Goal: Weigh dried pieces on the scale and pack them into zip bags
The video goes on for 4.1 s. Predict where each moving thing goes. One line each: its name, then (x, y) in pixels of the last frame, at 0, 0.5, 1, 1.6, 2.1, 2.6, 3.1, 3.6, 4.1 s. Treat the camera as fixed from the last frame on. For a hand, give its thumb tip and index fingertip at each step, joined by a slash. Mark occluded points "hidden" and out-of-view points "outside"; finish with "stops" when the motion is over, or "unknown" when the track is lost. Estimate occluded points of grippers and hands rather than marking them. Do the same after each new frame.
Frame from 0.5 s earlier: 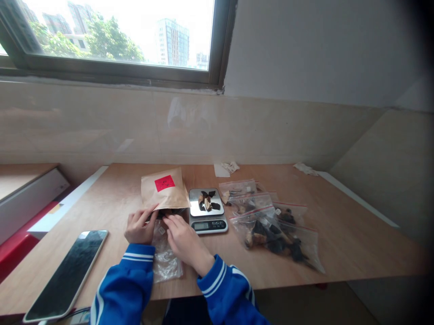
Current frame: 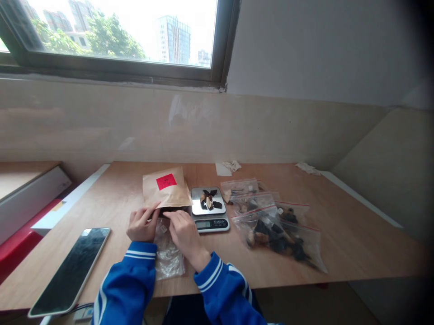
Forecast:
right hand: (172, 224)/(163, 214) (206, 214)/(199, 210) (183, 232)/(172, 224) (166, 223)/(164, 211) (165, 216)/(163, 206) (174, 226)/(169, 216) (219, 195)/(218, 190) (211, 209)/(209, 204) (208, 216)/(207, 209)

